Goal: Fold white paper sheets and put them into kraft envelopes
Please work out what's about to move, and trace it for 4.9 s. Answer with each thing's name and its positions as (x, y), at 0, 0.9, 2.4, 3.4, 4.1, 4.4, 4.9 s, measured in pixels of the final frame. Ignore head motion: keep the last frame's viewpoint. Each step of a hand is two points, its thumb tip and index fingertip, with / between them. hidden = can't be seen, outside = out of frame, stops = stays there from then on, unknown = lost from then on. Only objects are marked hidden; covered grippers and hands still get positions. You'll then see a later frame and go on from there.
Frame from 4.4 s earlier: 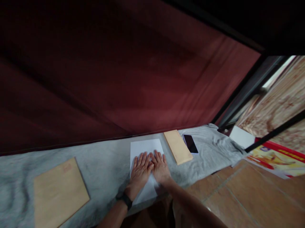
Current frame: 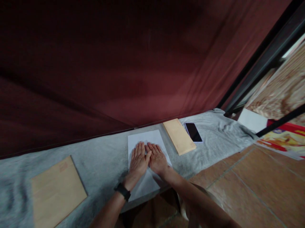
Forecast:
white paper sheet: (148, 160) (148, 160) (148, 160) (148, 160) (148, 154) (147, 151) (147, 150)
left hand: (148, 153)/(143, 144) (147, 171)/(144, 157) (146, 189)/(156, 177) (127, 180)/(139, 174) (134, 169)/(134, 171) (132, 159)/(129, 164) (129, 154)/(129, 159)
right hand: (147, 156)/(146, 147) (153, 168)/(153, 155) (164, 190)/(155, 170) (170, 169)/(162, 168) (168, 159)/(170, 164) (166, 152)/(167, 156) (164, 149)/(166, 151)

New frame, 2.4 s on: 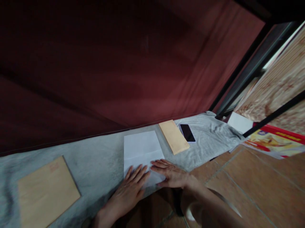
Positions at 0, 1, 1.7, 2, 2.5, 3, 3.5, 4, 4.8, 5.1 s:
white paper sheet: (143, 159) (143, 159) (144, 153) (143, 150) (142, 150) stops
left hand: (141, 188)/(152, 175) (122, 180)/(134, 173) (130, 167)/(130, 170) (128, 158)/(125, 164) (125, 153)/(124, 159) (126, 149)/(125, 153) (126, 150)/(125, 153) (126, 149)/(124, 151) stops
right hand: (159, 188)/(150, 169) (164, 168)/(157, 167) (163, 158)/(164, 163) (161, 151)/(162, 156) (160, 149)/(161, 150) (158, 145)/(160, 147) (158, 145)/(161, 146) (158, 144)/(161, 144) (143, 152)/(144, 143) unknown

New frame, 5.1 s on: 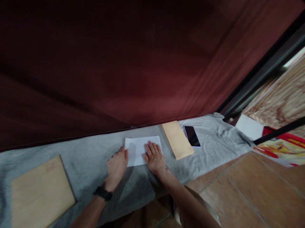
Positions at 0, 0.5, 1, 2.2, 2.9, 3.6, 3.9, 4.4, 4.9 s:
white paper sheet: (142, 151) (143, 151) (143, 151) (143, 151) (140, 152) (139, 160) stops
left hand: (126, 151)/(124, 152) (134, 152)/(133, 146) (143, 159)/(144, 148) (133, 155)/(128, 145) (125, 148)/(116, 136) (151, 163)/(151, 152) (146, 159)/(146, 148) (142, 153)/(144, 144) (150, 153)/(153, 145)

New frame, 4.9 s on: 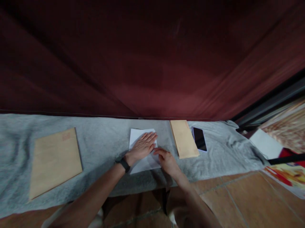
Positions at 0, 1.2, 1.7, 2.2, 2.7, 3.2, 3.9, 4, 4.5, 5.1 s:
left hand: (154, 145)/(158, 138) (140, 141)/(140, 131) (151, 141)/(155, 133) (152, 145)/(153, 136) (144, 154)/(145, 142) (141, 152)/(142, 140) (139, 152)/(139, 140) (137, 151)/(136, 139) (140, 153)/(142, 140) (136, 152)/(133, 140)
right hand: (160, 156)/(151, 154) (147, 159)/(149, 147) (151, 160)/(152, 148) (159, 154)/(155, 149) (150, 157)/(152, 145) (149, 147)/(149, 139) (145, 139)/(149, 131) (148, 139)/(152, 131) (143, 147)/(146, 137) (154, 149)/(158, 139)

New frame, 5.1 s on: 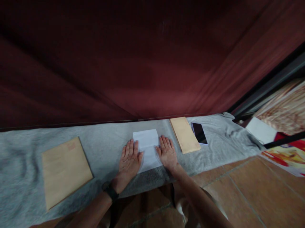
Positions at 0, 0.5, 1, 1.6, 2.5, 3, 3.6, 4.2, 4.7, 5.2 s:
white paper sheet: (147, 149) (147, 149) (147, 149) (147, 149) (151, 144) (147, 153) stops
left hand: (141, 153)/(136, 142) (145, 161)/(146, 148) (153, 148)/(155, 139) (135, 141)/(131, 134) (139, 148)/(141, 149) (138, 151)/(146, 147) (155, 147)/(158, 139) (145, 142)/(143, 133) (151, 157)/(151, 145) (142, 157)/(141, 145)
right hand: (157, 148)/(160, 138) (149, 158)/(150, 147) (154, 154)/(155, 144) (154, 154)/(156, 143) (175, 135)/(171, 134) (151, 159)/(150, 149) (147, 176)/(144, 162) (152, 177)/(143, 172) (154, 145)/(151, 138) (149, 147)/(150, 137)

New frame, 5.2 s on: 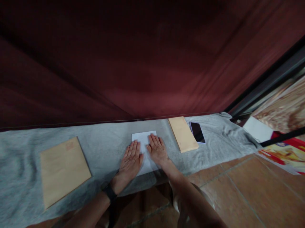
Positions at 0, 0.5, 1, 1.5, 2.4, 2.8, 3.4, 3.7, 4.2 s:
left hand: (141, 156)/(140, 144) (136, 154)/(136, 142) (147, 166)/(148, 153) (138, 156)/(135, 145) (138, 143)/(135, 134) (148, 159)/(150, 148) (138, 157)/(135, 145) (134, 145)/(130, 138) (140, 136)/(139, 136)
right hand: (147, 146)/(149, 137) (157, 144)/(159, 136) (145, 157)/(145, 146) (154, 154)/(156, 143) (159, 153)/(159, 143) (152, 162)/(150, 150) (160, 154)/(159, 144) (160, 144)/(159, 137) (160, 135)/(159, 129)

